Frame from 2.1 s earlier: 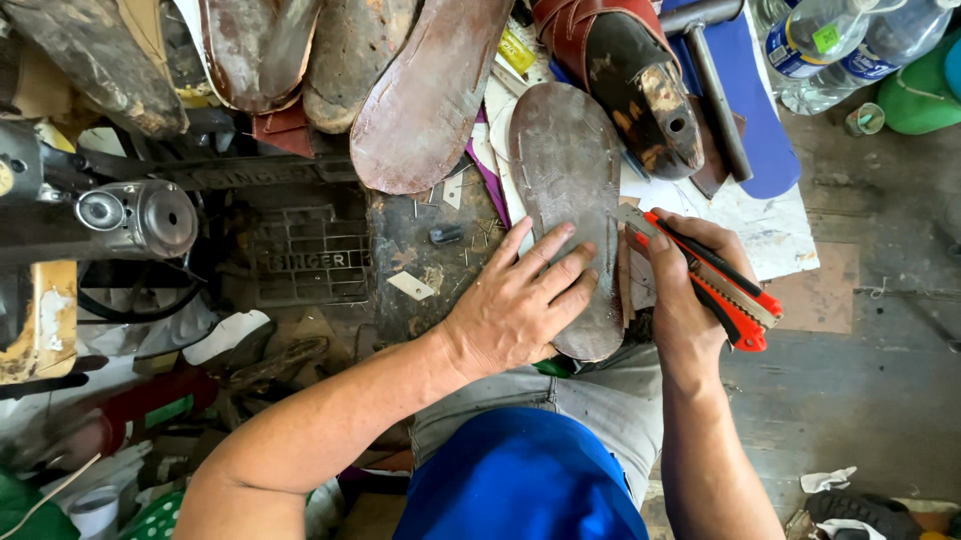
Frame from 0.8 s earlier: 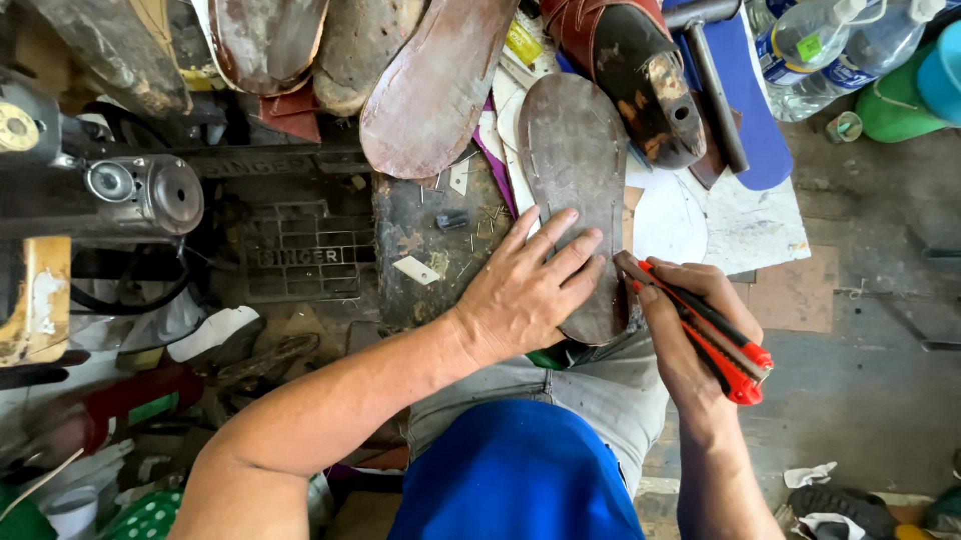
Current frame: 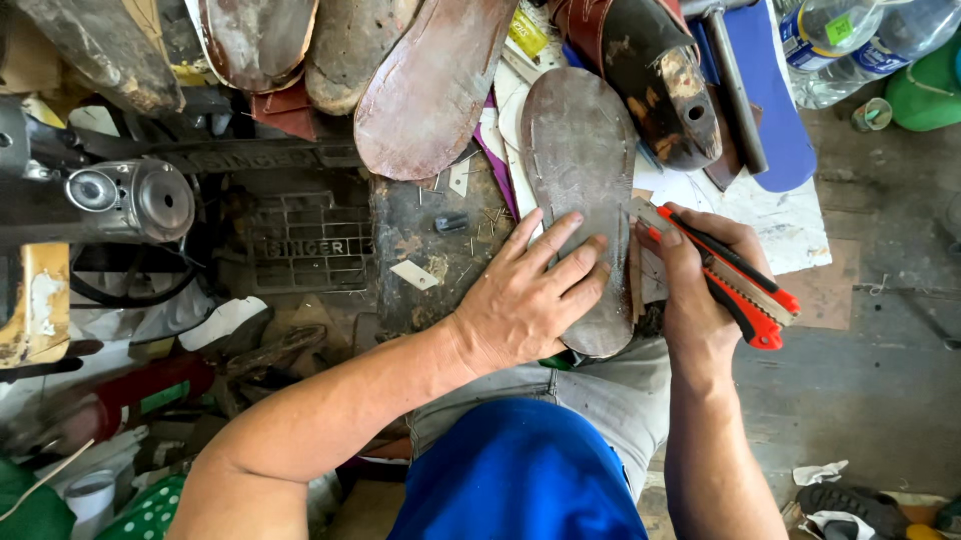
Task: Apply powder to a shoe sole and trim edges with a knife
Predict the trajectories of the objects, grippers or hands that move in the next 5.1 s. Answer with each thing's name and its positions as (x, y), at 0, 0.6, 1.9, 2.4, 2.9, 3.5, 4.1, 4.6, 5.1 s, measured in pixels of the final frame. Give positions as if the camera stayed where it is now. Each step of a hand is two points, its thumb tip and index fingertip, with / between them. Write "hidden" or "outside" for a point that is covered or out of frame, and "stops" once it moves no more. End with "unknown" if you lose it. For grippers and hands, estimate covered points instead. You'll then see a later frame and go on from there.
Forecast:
brown leather shoe sole: (583, 208) (583, 212) (586, 221) (590, 213) (584, 222) (618, 203) (599, 203) (586, 201) (584, 196)
red and black utility knife: (718, 273) (714, 314) (732, 297) (733, 296) (727, 291) (746, 302) (880, 354) (843, 327) (770, 323)
left hand: (607, 364)/(598, 272) (600, 319)/(600, 278) (575, 270)/(559, 203) (572, 241)/(564, 221) (621, 260)/(602, 228) (631, 227)/(620, 222) (615, 229)/(603, 231) (603, 226)/(604, 206) (599, 221)/(598, 215)
right hand: (674, 230)/(690, 219) (643, 274)/(656, 256) (668, 278)/(669, 261) (666, 278)/(671, 261) (663, 278)/(670, 260) (659, 285)/(662, 268) (791, 315)/(834, 294) (747, 314)/(793, 289) (702, 284)/(740, 284)

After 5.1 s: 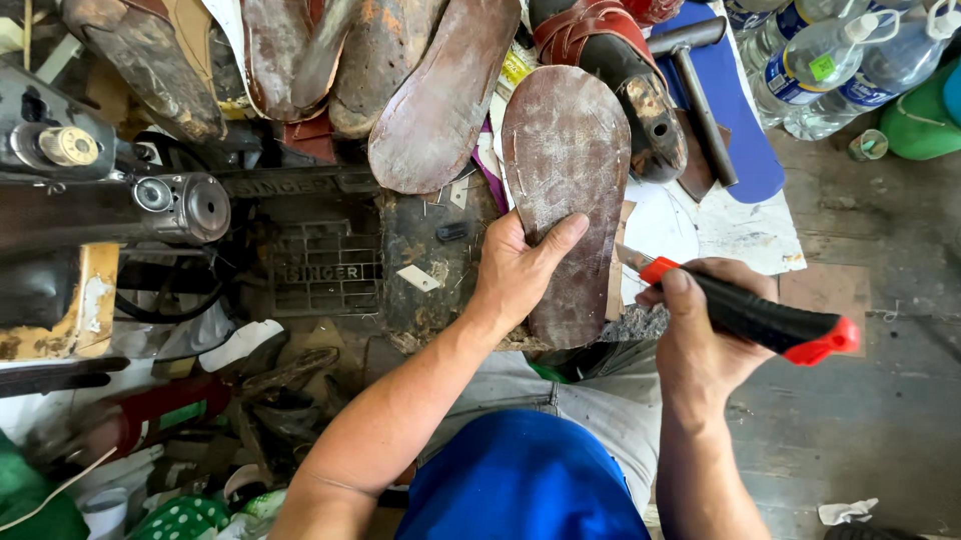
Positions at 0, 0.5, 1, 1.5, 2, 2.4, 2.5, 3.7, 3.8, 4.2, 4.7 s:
brown leather shoe sole: (568, 202) (575, 206) (579, 215) (556, 245) (561, 254) (564, 259) (562, 260) (561, 270) (557, 268) (560, 272) (558, 276)
red and black utility knife: (736, 309) (714, 298) (721, 287) (775, 330) (739, 284) (732, 280) (731, 277) (735, 293) (752, 309) (744, 275) (748, 265)
left hand: (581, 223)/(582, 220) (584, 227)/(581, 223) (589, 238)/(584, 228) (566, 202)/(559, 205) (575, 217)/(571, 208) (580, 217)/(573, 205) (581, 218)/(574, 207) (586, 225)/(578, 222) (582, 222)/(575, 221) (585, 228)/(581, 216) (593, 234)/(593, 221)
right hand: (674, 276)/(708, 276) (668, 270)/(689, 258) (668, 256)/(686, 246) (719, 297)/(728, 282) (691, 255)/(702, 250) (686, 253)/(697, 248) (686, 249)/(697, 246) (674, 256)/(689, 253) (689, 266)/(702, 263) (703, 245)/(709, 241) (680, 233)/(697, 224)

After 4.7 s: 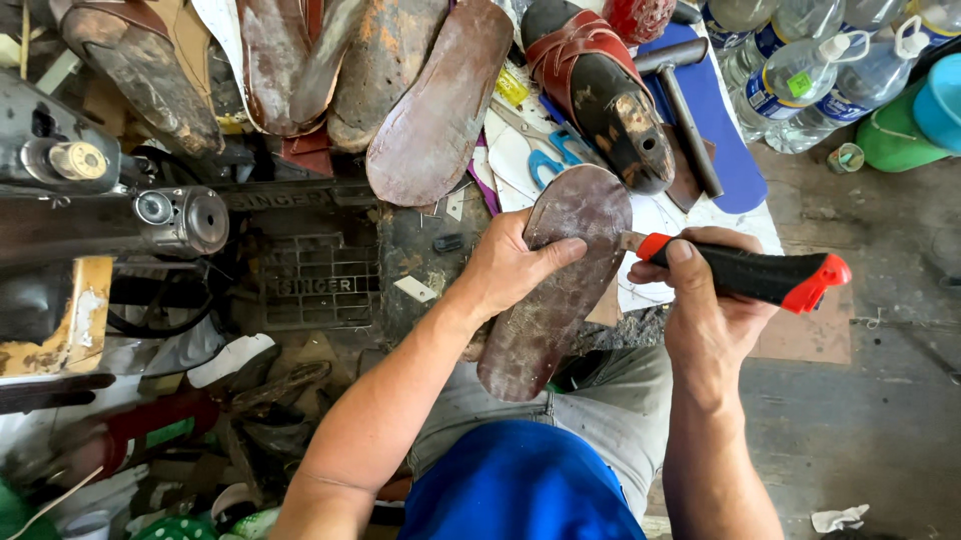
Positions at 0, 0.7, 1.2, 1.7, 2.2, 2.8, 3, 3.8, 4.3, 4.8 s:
brown leather shoe sole: (553, 283) (549, 273) (546, 274) (544, 275) (546, 276) (546, 275) (549, 272) (545, 274) (554, 273) (515, 278)
red and black utility knife: (736, 270) (829, 337) (751, 288) (714, 273) (704, 280) (743, 292) (721, 302) (697, 286) (720, 320) (784, 420)
left hand: (587, 243)/(586, 230) (570, 231)/(568, 225) (570, 235)/(572, 222) (569, 232)/(571, 222) (567, 239)/(567, 228) (572, 232)/(572, 217) (568, 227)/(569, 216) (568, 229)/(566, 217) (562, 221)/(559, 212) (491, 210)/(505, 204)
right hand: (670, 240)/(686, 232) (760, 287)/(768, 281) (691, 265)/(746, 240) (660, 258)/(697, 242) (643, 261)/(681, 246) (674, 262)/(709, 251) (668, 276)/(701, 267) (632, 274)/(661, 261) (645, 266)/(687, 270) (883, 350)/(891, 343)

